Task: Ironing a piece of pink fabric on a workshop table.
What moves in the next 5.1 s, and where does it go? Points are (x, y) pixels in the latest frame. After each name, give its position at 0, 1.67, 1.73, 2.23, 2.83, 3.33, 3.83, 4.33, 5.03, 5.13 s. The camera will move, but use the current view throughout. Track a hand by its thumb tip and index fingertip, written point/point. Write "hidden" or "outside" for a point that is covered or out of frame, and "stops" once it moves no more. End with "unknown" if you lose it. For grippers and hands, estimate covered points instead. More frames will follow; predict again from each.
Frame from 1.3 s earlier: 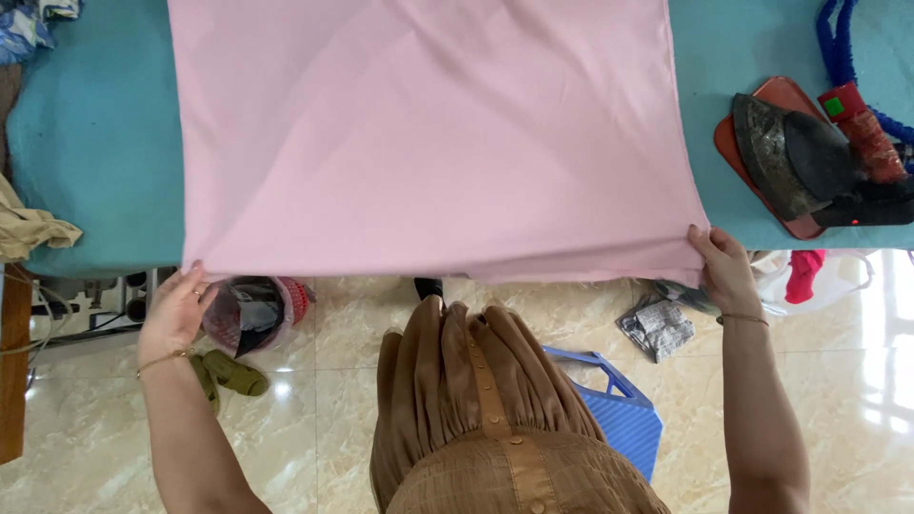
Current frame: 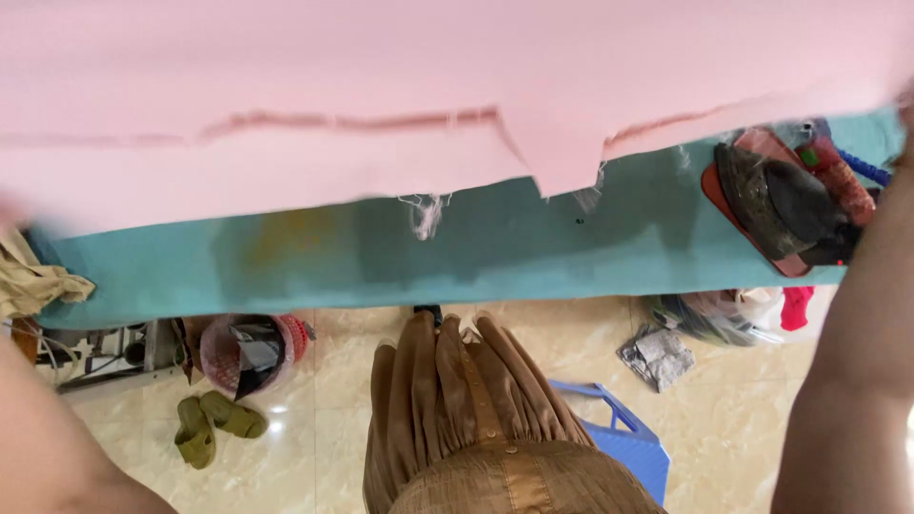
pink fabric: (443, 86) (462, 121) (449, 128) (459, 134) (459, 134) (459, 134) (449, 187) (448, 192) (438, 193) (435, 194)
right hand: (884, 40)/(873, 43) (660, 255)/(670, 253) (644, 228)/(657, 217) (693, 72)/(735, 53) (675, 66)/(723, 40) (689, 225)/(717, 208) (707, 268)/(708, 260) (721, 264)/(716, 267) (704, 281)/(717, 274) (700, 279)/(716, 265)

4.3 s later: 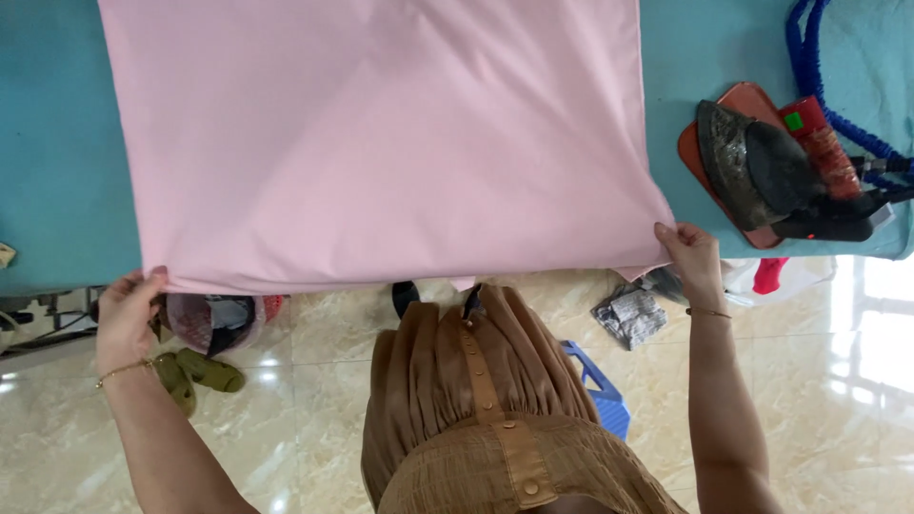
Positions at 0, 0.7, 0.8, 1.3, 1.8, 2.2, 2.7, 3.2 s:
pink fabric: (386, 140) (372, 139) (368, 139) (363, 100) stops
left hand: (163, 274)/(153, 273) (149, 279)/(146, 285) (142, 280)/(141, 288) (350, 184)/(347, 163) (225, 36)/(202, 5) (130, 200)/(98, 194) (144, 240)/(98, 235) (525, 285)/(519, 236)
right hand: (660, 227)/(658, 231) (644, 244)/(659, 237) (641, 242)/(657, 228) (391, 203)/(393, 166) outside (560, 111)/(592, 70) (635, 180)/(671, 148) (728, 153)/(770, 142)

